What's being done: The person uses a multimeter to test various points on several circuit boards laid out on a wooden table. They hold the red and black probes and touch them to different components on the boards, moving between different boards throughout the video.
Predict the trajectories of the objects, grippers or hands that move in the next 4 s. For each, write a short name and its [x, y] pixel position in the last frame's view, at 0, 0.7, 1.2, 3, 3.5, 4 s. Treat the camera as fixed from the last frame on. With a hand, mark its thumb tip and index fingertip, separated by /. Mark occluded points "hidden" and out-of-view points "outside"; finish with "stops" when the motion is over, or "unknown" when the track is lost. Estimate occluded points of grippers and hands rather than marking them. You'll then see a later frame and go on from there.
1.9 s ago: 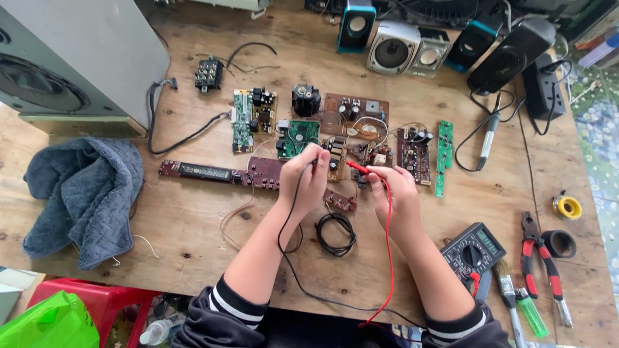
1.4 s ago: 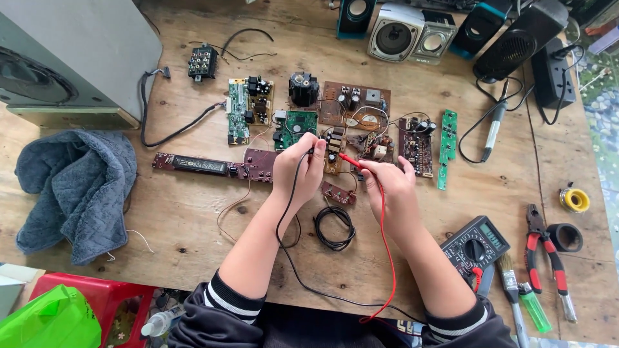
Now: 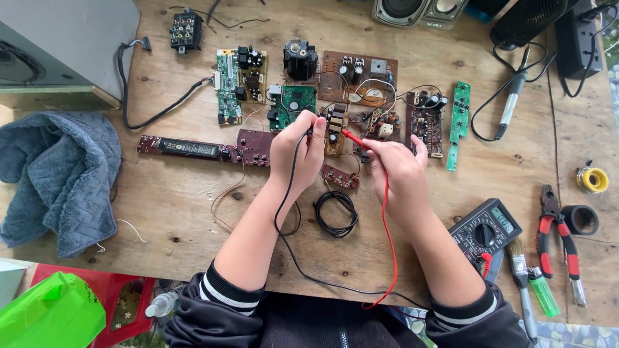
red multimeter probe: [358, 141] [357, 144] [355, 140] [350, 143] [347, 141] [341, 158]
right hand: [370, 153]/[362, 145] [372, 153]/[365, 145] [368, 154]/[360, 144] [365, 160]/[356, 152] [362, 162]/[352, 154] [353, 168]/[352, 165]

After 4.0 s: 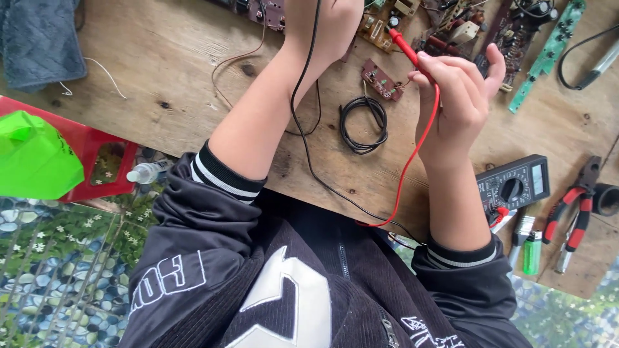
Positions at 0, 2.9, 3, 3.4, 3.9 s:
red multimeter probe: [407, 49] [507, 66] [482, 64] [463, 59] [472, 58]
black multimeter probe: hidden [404, 43] [417, 75] [439, 60] [444, 57]
left hand: outside/[309, 10] [435, 58]/[419, 61] [437, 67]/[413, 71] [438, 73]/[415, 71] [437, 71]/[415, 66]
right hand: [419, 68]/[418, 64] [535, 73]/[532, 61] [511, 67]/[520, 42] [487, 58]/[487, 48] [489, 57]/[480, 63]

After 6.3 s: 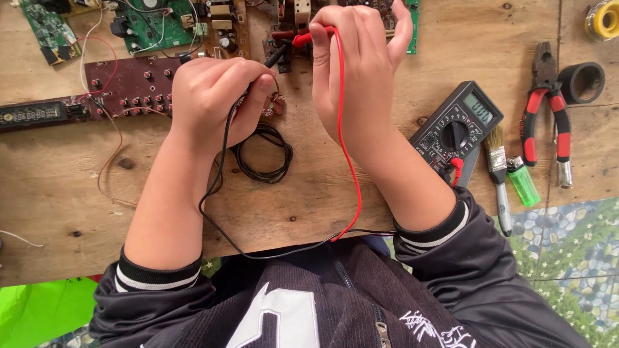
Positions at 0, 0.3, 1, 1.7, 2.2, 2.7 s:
red multimeter probe: [307, 38] [304, 40] [261, 62] [257, 80] [257, 63] [268, 58]
black multimeter probe: [274, 59] [272, 66] [252, 65] [238, 103] [238, 87] [252, 75]
left hand: [265, 75]/[262, 81] [272, 82]/[265, 91] [255, 77]/[255, 68] [234, 70]/[249, 62] [241, 68]/[250, 59] [258, 62]/[268, 47]
right hand: [323, 29]/[317, 33] [323, 29]/[319, 39] [263, 66]/[274, 69] [436, 88]/[408, 108] unknown

